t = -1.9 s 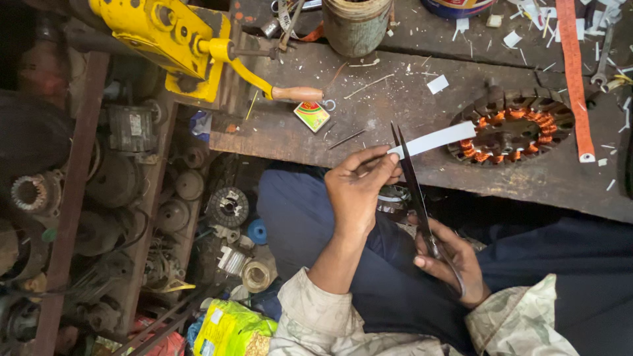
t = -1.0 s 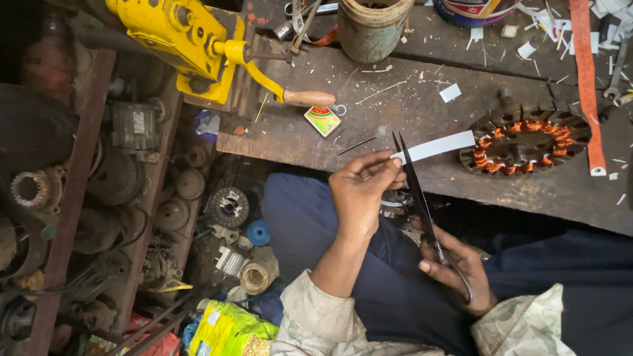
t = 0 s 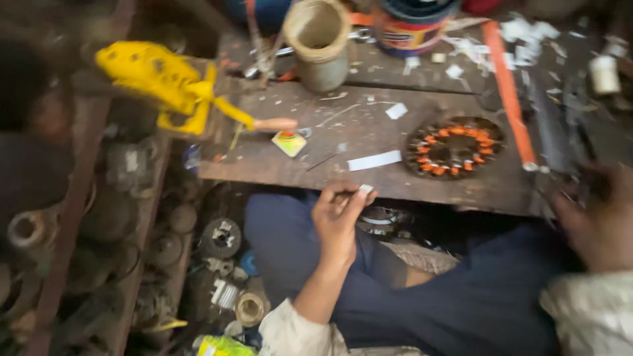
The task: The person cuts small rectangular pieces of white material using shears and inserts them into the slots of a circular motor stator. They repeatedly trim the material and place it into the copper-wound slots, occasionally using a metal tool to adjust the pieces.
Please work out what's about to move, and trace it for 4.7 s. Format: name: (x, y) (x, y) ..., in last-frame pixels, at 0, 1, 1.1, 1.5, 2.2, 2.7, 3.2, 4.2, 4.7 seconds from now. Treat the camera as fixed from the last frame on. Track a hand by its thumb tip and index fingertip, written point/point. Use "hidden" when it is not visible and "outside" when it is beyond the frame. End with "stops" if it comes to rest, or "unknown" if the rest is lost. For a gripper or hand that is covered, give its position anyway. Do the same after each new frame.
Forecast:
large metal shears: (557, 163) (512, 142) stops
small white insulation piece: (365, 189) (461, 225) (462, 230) (450, 224) (466, 228) (454, 224) (452, 230) (509, 143) (504, 124)
left hand: (363, 193)/(356, 187) (448, 229)/(446, 219) (452, 230)/(451, 222) (436, 219)/(437, 220) (438, 222)/(429, 211) (443, 226)/(440, 214) (442, 227)/(444, 224) (466, 149)/(452, 120) (466, 142)/(464, 127)
right hand: (545, 190)/(577, 176) (476, 233)/(483, 222) (474, 238)/(481, 230) (460, 235)/(467, 219) (471, 233)/(472, 224) (468, 228)/(474, 219) (461, 241)/(473, 230) (521, 154)/(530, 148) (507, 129)/(519, 123)

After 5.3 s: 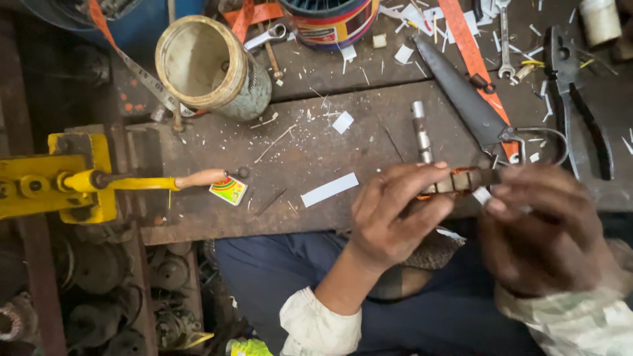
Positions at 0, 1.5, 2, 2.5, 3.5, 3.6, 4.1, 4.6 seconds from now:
copper-wound motor stator: (450, 184) (458, 191) (447, 184) (450, 192) (443, 215) (447, 219) (453, 226) (446, 224)
small white insulation piece: (482, 195) (469, 203) (457, 197) (457, 207) hidden hidden hidden hidden
left hand: (442, 203)/(442, 201) (457, 208)/(454, 211) (442, 201)/(434, 201) (454, 212)/(418, 188) (446, 243)/(439, 209) (449, 255)/(445, 219) (450, 265)/(465, 227) (450, 264)/(462, 227)
right hand: (488, 206)/(501, 203) (479, 212)/(486, 207) (474, 218)/(486, 201) (467, 211)/(476, 172) (466, 231)/(496, 216) (471, 238)/(496, 222) (478, 246)/(502, 235) (474, 245)/(498, 236)

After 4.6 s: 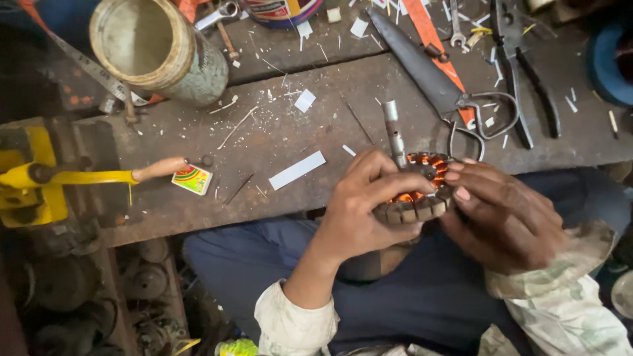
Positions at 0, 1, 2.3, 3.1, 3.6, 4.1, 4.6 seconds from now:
large metal shears: (448, 99) (448, 99) (454, 94) (544, 101) (536, 176) (530, 194) (532, 194)
copper-wound motor stator: (415, 190) (397, 177) (371, 173) (375, 174) (377, 174) (386, 181) (390, 179)
left hand: (419, 225)/(425, 185) (406, 196)/(407, 158) (384, 207)/(368, 149) (392, 191)/(378, 151) (394, 187)/(382, 154) (399, 189)/(388, 163) (399, 188)/(395, 157)
right hand: (440, 203)/(459, 189) (433, 188)/(428, 182) (452, 117)/(476, 89) (529, 117)/(555, 67) (544, 206)/(537, 181) (559, 230)/(540, 183) (547, 219)/(550, 182)

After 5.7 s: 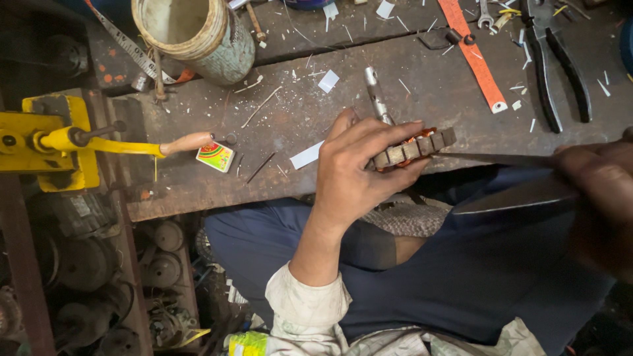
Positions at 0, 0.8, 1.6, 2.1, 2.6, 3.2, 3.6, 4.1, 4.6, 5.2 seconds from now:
large metal shears: (554, 176) (520, 164) (523, 165) (529, 154) (529, 160) (530, 169) (609, 163) (486, 63) (514, 71) (514, 71)
copper-wound motor stator: (411, 149) (413, 149) (413, 147) (413, 147) (415, 146) (418, 147) (411, 143) (403, 139) (401, 131) (399, 116)
left hand: (419, 161)/(415, 122) (422, 160)/(420, 120) (424, 160)/(420, 121) (424, 158)/(419, 121) (424, 156)/(421, 121) (424, 162)/(424, 122) (422, 157)/(416, 121) (415, 151)/(408, 110) (400, 146)/(407, 101) (401, 127)/(383, 92)
right hand: (556, 192)/(570, 165) (546, 169)/(540, 150) (548, 174)/(550, 158) (551, 153)/(551, 144) unknown

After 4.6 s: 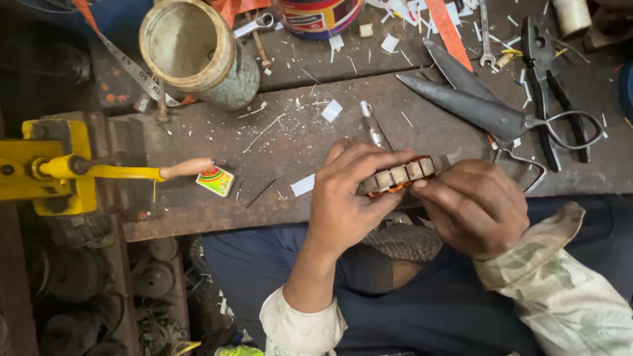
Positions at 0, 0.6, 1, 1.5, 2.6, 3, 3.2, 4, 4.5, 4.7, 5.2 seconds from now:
large metal shears: (506, 121) (506, 121) (506, 121) (506, 121) (500, 142) (586, 222) (379, 280) (355, 259) stops
copper-wound motor stator: (401, 175) (399, 161) (391, 154) (394, 149) (385, 168) stops
long white insulation strip: (303, 185) (303, 185) (303, 185) (303, 185) (313, 187) (286, 186) (275, 188) (313, 190) (315, 189) (309, 181) (309, 181)
left hand: (399, 190)/(407, 150) (401, 172)/(385, 144) (386, 158)/(382, 150) (372, 156)/(377, 144) (304, 204)/(293, 197) (265, 208)/(260, 197) (258, 210)/(255, 196) (290, 210)/(287, 199) stops
right hand: (420, 182)/(424, 181) (432, 174)/(427, 164) (418, 156)/(412, 143) (417, 155)/(407, 141) (522, 180)/(541, 123) (554, 263)/(531, 231) (399, 321)/(382, 274) (361, 304)/(348, 263) (368, 297)/(353, 262) (367, 297)/(351, 263) (362, 301)/(350, 264)

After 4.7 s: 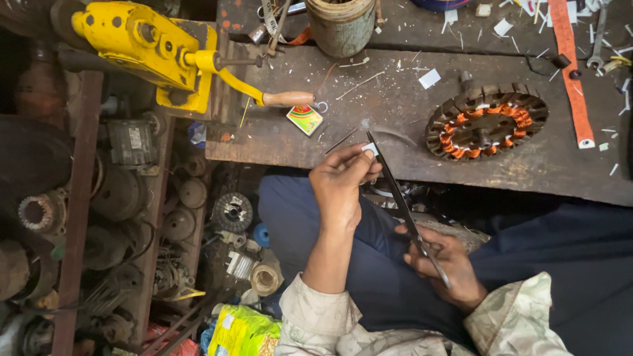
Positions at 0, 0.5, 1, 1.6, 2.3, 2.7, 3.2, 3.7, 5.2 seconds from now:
large metal shears: (408, 220) (408, 220) (410, 220) (424, 221) (608, 112) (625, 107) stops
small white insulation piece: (370, 149) (368, 148) (369, 146) (366, 149) (460, 212) (483, 191) (499, 208) (485, 204) (483, 208)
left hand: (367, 154)/(365, 147) (366, 153)/(363, 146) (367, 151)/(364, 145) (364, 155)/(360, 144) (455, 211)/(453, 202) (473, 197)/(470, 186) (482, 206)/(482, 198) (471, 197)/(470, 196) (469, 203)/(469, 201)
right hand: (412, 263)/(398, 231) (406, 265)/(398, 230) (413, 263)/(400, 230) (425, 263)/(426, 222) (585, 151)/outside (552, 190)/(566, 175) (511, 221)/(525, 215) (502, 210)/(508, 201) (494, 214)/(498, 202)

